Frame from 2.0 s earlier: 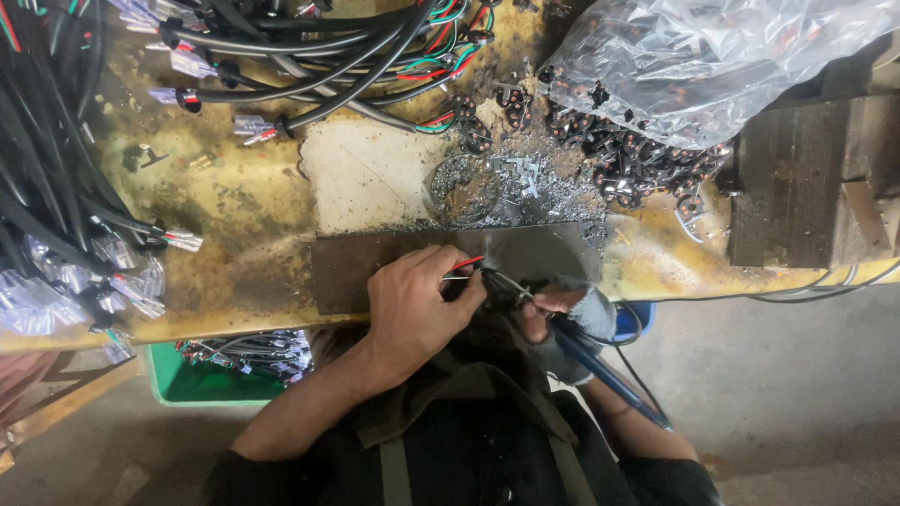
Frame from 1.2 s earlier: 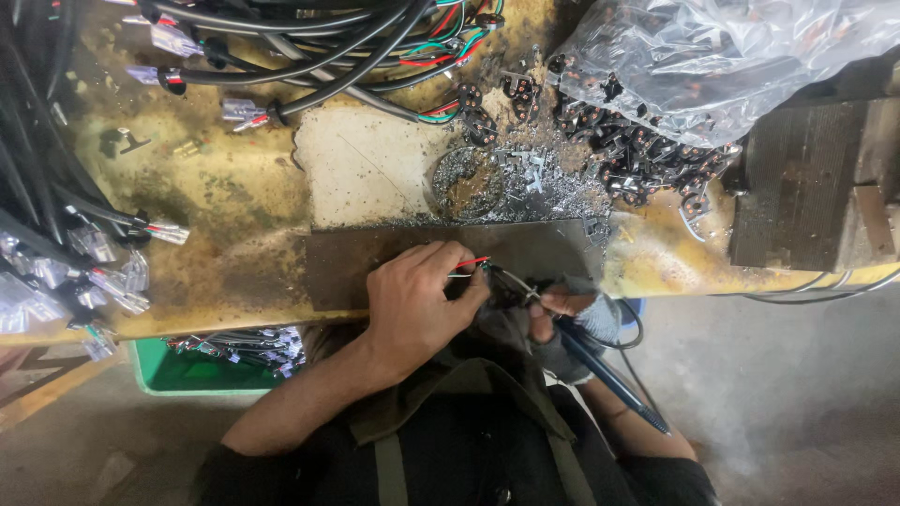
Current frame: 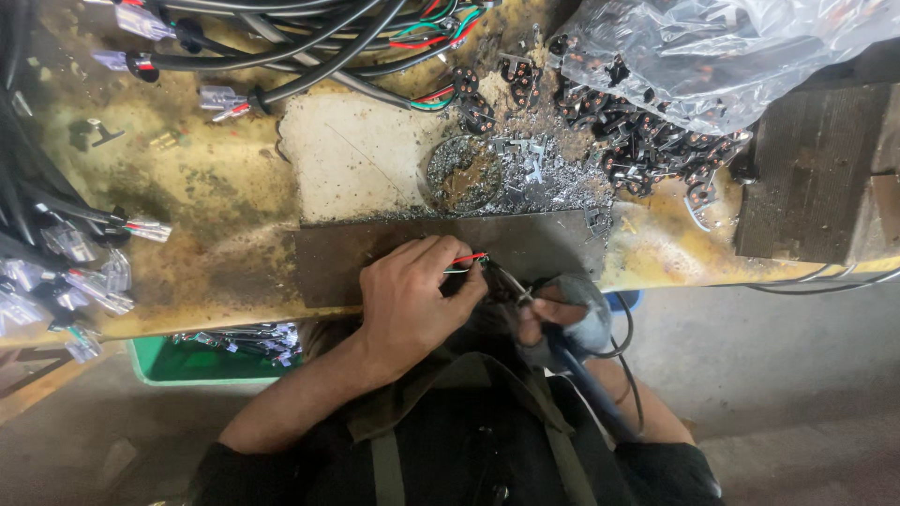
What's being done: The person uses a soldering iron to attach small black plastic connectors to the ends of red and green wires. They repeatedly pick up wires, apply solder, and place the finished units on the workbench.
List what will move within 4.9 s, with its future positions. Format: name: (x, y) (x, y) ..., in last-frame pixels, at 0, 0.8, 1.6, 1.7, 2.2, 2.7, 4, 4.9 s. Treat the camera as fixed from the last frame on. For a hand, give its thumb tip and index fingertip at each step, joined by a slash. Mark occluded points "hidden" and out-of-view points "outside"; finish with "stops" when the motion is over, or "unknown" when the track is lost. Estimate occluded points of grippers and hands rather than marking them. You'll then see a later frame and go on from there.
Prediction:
blue-handled soldering iron: (565, 351) (529, 298) (533, 293) (527, 297) (522, 303) (500, 306) (551, 345) (550, 359)
black cable with red and green wires: (456, 267) (449, 257) (458, 251) (446, 250) (415, 229) (455, 260) (441, 279) (448, 285)
small black plastic connector: (485, 261) (491, 257) (474, 249) (471, 248) (458, 230) (469, 262) stops
left hand: (477, 266)/(463, 259) (481, 255)/(453, 256) (459, 256)/(454, 249) (442, 235)/(434, 236) (432, 208)/(413, 221) (458, 265)/(452, 269) (461, 272)/(445, 272) (464, 276)/(448, 274)
right hand: (529, 303)/(531, 306) (467, 254)/(508, 244) (468, 251)/(497, 250) (466, 252)/(490, 253) (465, 264)/(499, 259) (477, 280)/(492, 268) (498, 304)/(513, 299) (527, 306)/(524, 316)

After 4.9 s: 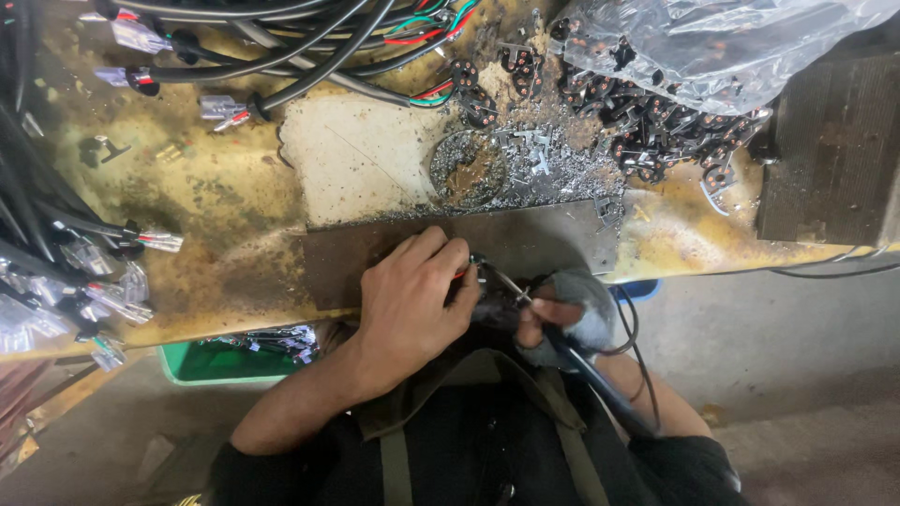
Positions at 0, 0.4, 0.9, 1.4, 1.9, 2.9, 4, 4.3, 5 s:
blue-handled soldering iron: (565, 350) (585, 334) (569, 339) (572, 333) (605, 262) (610, 263) (547, 283) stops
black cable with red and green wires: (457, 281) (456, 279) (454, 280) (454, 276) (457, 275) (462, 272) (466, 273) (404, 285) hidden
small black plastic connector: hidden hidden hidden hidden hidden (552, 218) (517, 252) (513, 246) (484, 241)
left hand: (473, 271)/(457, 270) (472, 269)/(456, 268) (471, 267)/(456, 265) (471, 264)/(456, 262) (471, 267)/(459, 262) (476, 263)/(462, 260) (480, 263)/(465, 263) (442, 270)/(426, 244) outside
right hand: (540, 297)/(538, 308) (537, 302)/(547, 289) (541, 279)/(545, 285) (541, 294)/(553, 282) (559, 215)/(562, 214) (575, 218)/(585, 209) (498, 249)/(536, 239) (488, 245)/(529, 238) (496, 241)/(531, 233)

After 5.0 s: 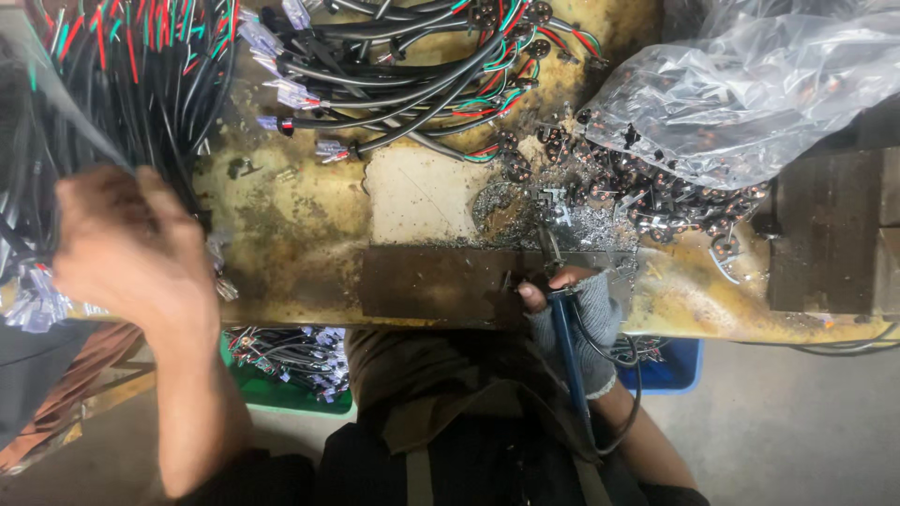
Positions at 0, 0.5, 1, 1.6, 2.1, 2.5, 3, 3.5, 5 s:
blue-handled soldering iron: (562, 332) (604, 322) (590, 329) (571, 348) (590, 336) (580, 339) (563, 344) (596, 373) (604, 382)
black cable with red and green wires: (87, 129) (505, 327) (514, 299) (478, 296) (487, 296) (463, 279) (460, 252) (486, 300) (499, 292)
left hand: (156, 196)/(145, 194) (478, 357)/(473, 355) (515, 314)/(509, 303) (508, 296)/(504, 282) (508, 295)/(499, 291) (482, 271)/(475, 267) (478, 247)/(462, 243) (506, 303)/(499, 293) (512, 296)/(502, 287)
right hand: (523, 289)/(556, 285) (554, 298)/(593, 286) (528, 304)/(575, 282) (532, 307)/(558, 308) (533, 298)/(577, 289) (520, 302)/(539, 303) (517, 314)/(547, 305) (557, 330)/(581, 322) (570, 330)/(575, 337)

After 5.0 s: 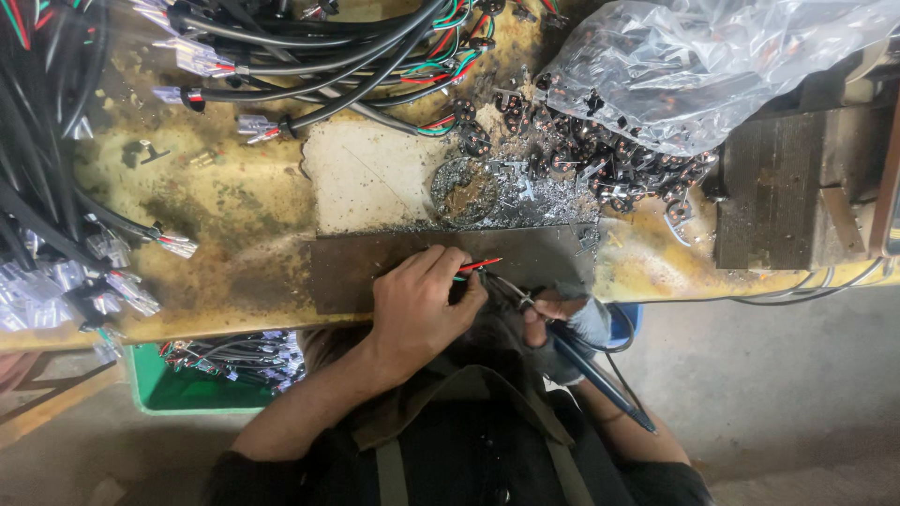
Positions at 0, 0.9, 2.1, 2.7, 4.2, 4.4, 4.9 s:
blue-handled soldering iron: (568, 350) (538, 355) (536, 313) (551, 297) (503, 324) (509, 319) (540, 349)
black cable with red and green wires: (461, 273) (461, 272) (448, 272) (470, 272) (450, 291) (442, 283) (432, 285)
small black plastic connector: (485, 277) (485, 277) (493, 273) hidden (467, 280) (465, 275) (460, 272)
left hand: (476, 276)/(464, 267) (474, 274)/(464, 264) (473, 280)/(464, 262) (471, 285)/(468, 268) (454, 300)/(453, 297) (441, 282)/(437, 278) (453, 280)/(437, 281)
right hand: (532, 302)/(538, 309) (499, 317)/(508, 310) (477, 284)/(514, 267) (483, 267)/(528, 250) (467, 292)/(477, 273) (466, 307)/(483, 279) (486, 311)/(504, 287)

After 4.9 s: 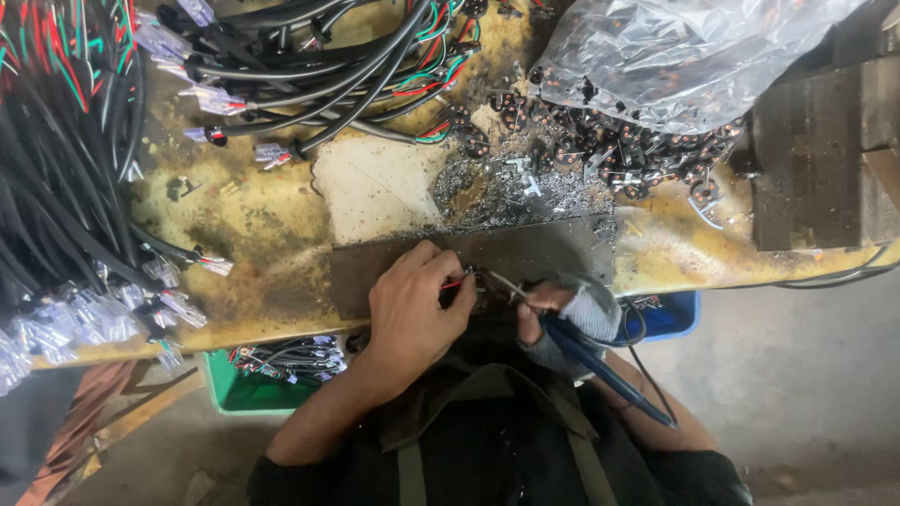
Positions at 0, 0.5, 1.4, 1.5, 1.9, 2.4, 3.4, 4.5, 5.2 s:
blue-handled soldering iron: (571, 344) (581, 343) (580, 345) (577, 346) (588, 345) (576, 347) (534, 337) (605, 286) (560, 329)
right hand: (513, 309)/(529, 283) (536, 304)/(544, 297) (531, 302)/(541, 290) (530, 312)/(540, 301) (533, 307)/(540, 297) (541, 297)/(551, 289) (508, 303)/(538, 294) (554, 248)/(588, 233) (554, 294)/(530, 267)

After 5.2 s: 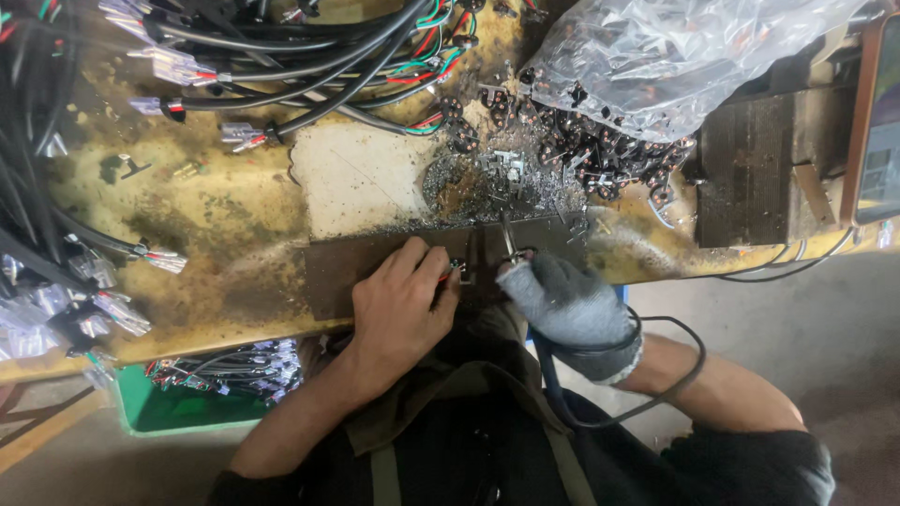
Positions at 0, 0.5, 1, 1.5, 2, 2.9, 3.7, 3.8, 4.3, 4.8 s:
blue-handled soldering iron: (534, 323) (532, 318) (526, 294) (522, 284) (518, 288) (559, 293) (549, 284) (543, 288) (544, 296) (548, 299)
black cable with red and green wires: (442, 282) (440, 279) (448, 281) (382, 294) hidden hidden hidden hidden hidden hidden
black cable with red and green wires: hidden hidden hidden hidden hidden (459, 303) (472, 285) (459, 283) (435, 292) (437, 297)
small black plastic connector: hidden hidden (497, 262) (494, 255) (462, 251) stops
left hand: (455, 276)/(440, 272) (456, 267)/(439, 271) (456, 272)/(445, 270) (405, 281)/(396, 261) (91, 218)/(16, 225) (452, 342)/(434, 326) (465, 286)/(470, 274) (459, 276)/(455, 271) (465, 286)/(456, 276) (465, 291)/(459, 281)
right hand: (527, 290)/(507, 264) (530, 282)/(517, 255) (474, 275)/(512, 254) (469, 264)/(509, 241) (465, 258)/(502, 239) (486, 277)/(532, 249) (485, 266)/(523, 243) (482, 269)/(519, 246) (478, 275)/(517, 256) (482, 281)/(526, 257)

